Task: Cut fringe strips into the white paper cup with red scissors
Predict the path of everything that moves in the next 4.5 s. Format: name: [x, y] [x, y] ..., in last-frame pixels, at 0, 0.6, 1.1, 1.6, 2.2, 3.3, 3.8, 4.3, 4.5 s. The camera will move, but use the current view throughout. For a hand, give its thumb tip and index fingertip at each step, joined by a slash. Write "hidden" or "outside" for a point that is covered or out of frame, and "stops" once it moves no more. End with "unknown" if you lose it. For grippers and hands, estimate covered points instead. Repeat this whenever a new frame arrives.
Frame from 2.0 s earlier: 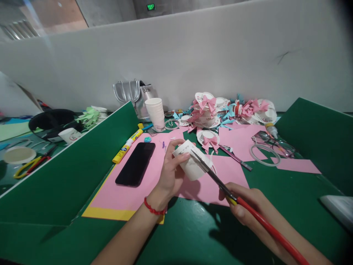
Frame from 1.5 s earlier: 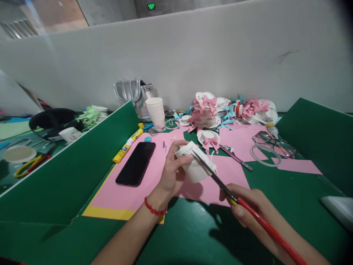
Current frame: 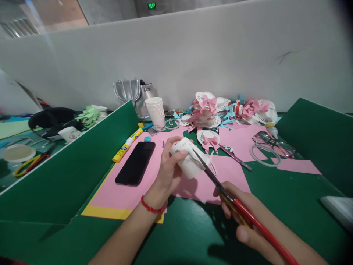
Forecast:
white paper cup with cut fringe: [190, 157] [190, 158] [191, 160] [192, 161] [192, 161] [196, 163] [190, 158] stops
left hand: [188, 151]/[180, 141] [188, 153]/[180, 142] [190, 150]/[181, 144] [188, 151]/[181, 145] [189, 152]/[181, 145] [193, 156]/[186, 148] [190, 149]/[181, 143] stops
right hand: [237, 228]/[215, 200] [243, 227]/[214, 195] [236, 216]/[215, 205] [224, 206]/[217, 208] [223, 208]/[220, 213] [222, 204]/[224, 215] [234, 225]/[213, 200] [237, 229]/[214, 194] [236, 228]/[214, 196]

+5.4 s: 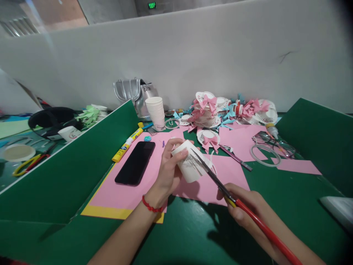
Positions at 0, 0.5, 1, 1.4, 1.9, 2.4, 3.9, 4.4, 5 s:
white paper cup with cut fringe: [192, 160] [194, 163] [197, 165] [197, 165] [197, 164] [185, 154] [193, 160] [194, 160] [186, 155]
large red and yellow scissors: [231, 198] [231, 197] [232, 198] [232, 198] [231, 198] [229, 197] [231, 196] [232, 196] [224, 185]
left hand: [189, 150]/[181, 145] [193, 152]/[185, 147] [196, 155]/[188, 149] [196, 155]/[188, 148] [197, 156]/[189, 148] [180, 144]/[174, 139] [191, 152]/[184, 144] [192, 152]/[184, 145] [185, 147]/[178, 143]
right hand: [222, 206]/[218, 208] [223, 205]/[221, 211] [227, 204]/[222, 209] [227, 204]/[220, 210] [228, 209]/[221, 210] [234, 221]/[213, 194] [233, 214]/[214, 204] [233, 210]/[214, 201] [222, 191]/[210, 192]

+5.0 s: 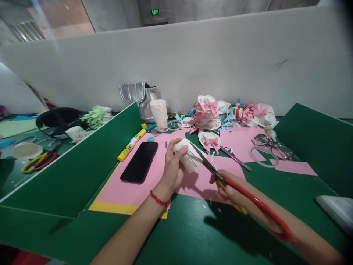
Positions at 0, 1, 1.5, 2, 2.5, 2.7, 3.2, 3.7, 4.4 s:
right hand: [223, 185]/[212, 188] [228, 188]/[214, 192] [225, 186]/[214, 192] [221, 187]/[218, 193] [219, 188]/[218, 195] [218, 186]/[219, 198] [212, 186]/[225, 201] [212, 188]/[226, 201] [214, 187]/[231, 202]

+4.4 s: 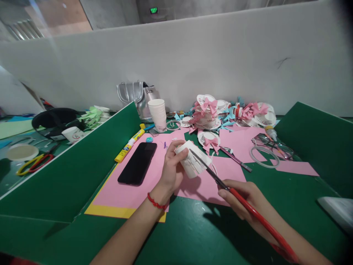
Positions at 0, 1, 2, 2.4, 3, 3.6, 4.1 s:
right hand: [214, 191]/[232, 206] [223, 202]/[214, 196] [228, 205]/[214, 193] stops

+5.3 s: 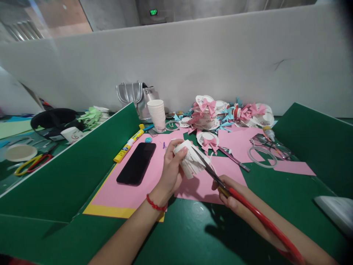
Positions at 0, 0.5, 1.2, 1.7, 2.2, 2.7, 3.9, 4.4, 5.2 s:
white paper cup with cut fringe: [192, 158] [192, 158] [192, 159] [193, 159] [193, 159] [193, 159] [185, 152] [188, 154] [193, 157]
left hand: [188, 147]/[183, 144] [188, 148]/[182, 145] [187, 148]/[183, 144] [188, 149]/[183, 144] [188, 148]/[183, 144] [188, 149]/[183, 144] [182, 143]/[177, 139] [185, 145]/[180, 141] [191, 150]/[187, 145]
right hand: [223, 200]/[212, 193] [224, 193]/[214, 196] [217, 195]/[219, 202] [216, 194]/[225, 206] [215, 192]/[228, 208] [212, 192]/[226, 207] [227, 202]/[211, 196] [230, 203]/[211, 202] [229, 197]/[213, 198]

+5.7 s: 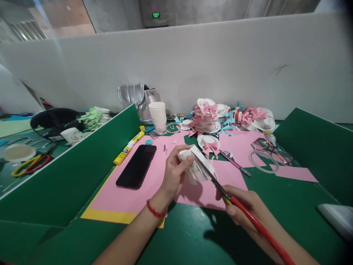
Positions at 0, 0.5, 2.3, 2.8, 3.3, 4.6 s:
left hand: [195, 156]/[191, 150] [195, 156]/[190, 150] [189, 152]/[182, 147] [188, 152]/[182, 146] [190, 153]/[184, 147] [189, 153]/[185, 149]
right hand: [223, 203]/[216, 207] [221, 202]/[221, 211] [232, 216]/[211, 198] [237, 220]/[212, 198] [236, 218]/[211, 199] [231, 204]/[215, 205]

